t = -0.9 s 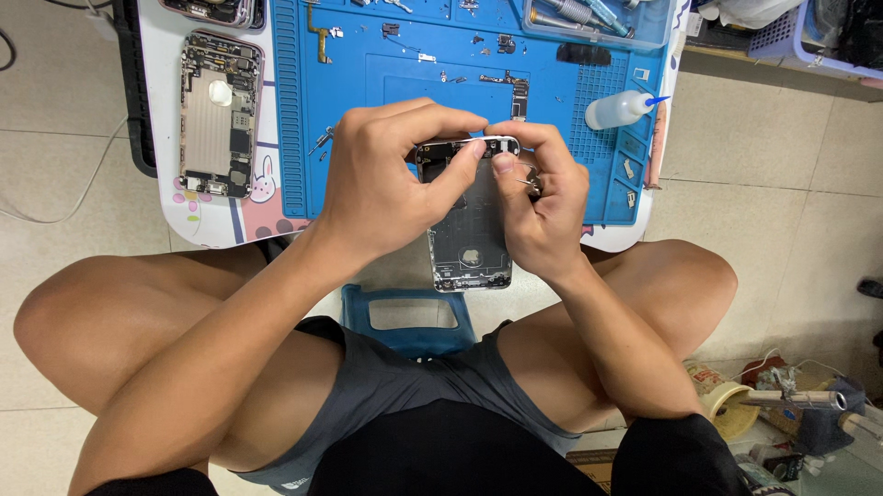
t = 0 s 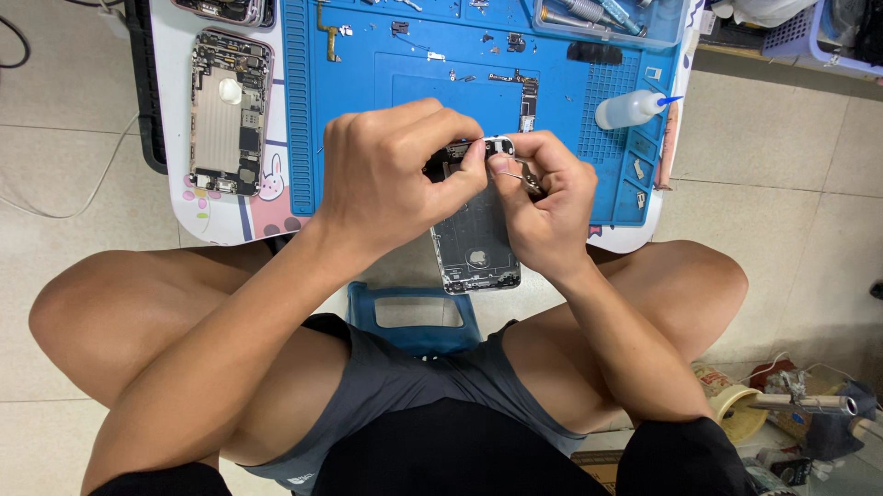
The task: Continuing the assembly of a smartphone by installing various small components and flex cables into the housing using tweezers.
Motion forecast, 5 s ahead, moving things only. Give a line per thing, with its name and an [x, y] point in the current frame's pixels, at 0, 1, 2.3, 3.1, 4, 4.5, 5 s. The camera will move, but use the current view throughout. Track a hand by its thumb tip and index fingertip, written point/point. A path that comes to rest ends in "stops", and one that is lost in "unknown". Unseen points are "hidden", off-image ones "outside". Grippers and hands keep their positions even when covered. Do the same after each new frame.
metal tweezers: [530, 183] [527, 179] [527, 178] [521, 174] [532, 176] [546, 155] [551, 175]
left hand: [470, 136]/[469, 148] [471, 138]/[463, 157] [466, 138]/[463, 154] [466, 159]/[448, 156] [473, 145]/[484, 129] [494, 152]/[504, 136] [496, 162]/[505, 146]
right hand: [496, 156]/[492, 156] [494, 156]/[488, 163] [489, 160]/[478, 133] [486, 156]/[473, 135] [504, 150]/[497, 129] [515, 153]/[518, 138] [516, 155]/[520, 148]

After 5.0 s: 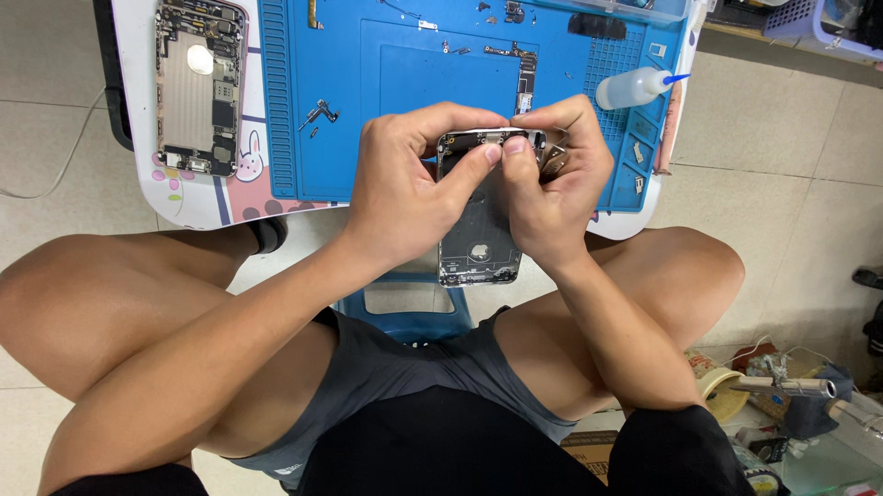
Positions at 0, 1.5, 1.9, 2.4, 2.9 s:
silver phone back housing: [483, 209] [492, 213] [492, 176] [508, 170] [474, 191]
metal tweezers: [555, 158] [573, 164] [563, 146] [580, 196] [588, 144]
left hand: [497, 143]/[506, 126] [511, 156]/[518, 138] [504, 129]/[510, 112] [513, 156]/[532, 153] [491, 110]/[506, 72]
right hand: [518, 135]/[521, 128] [534, 141]/[535, 141] [537, 142]/[537, 100] [551, 161]/[551, 149] [540, 136]/[524, 95]

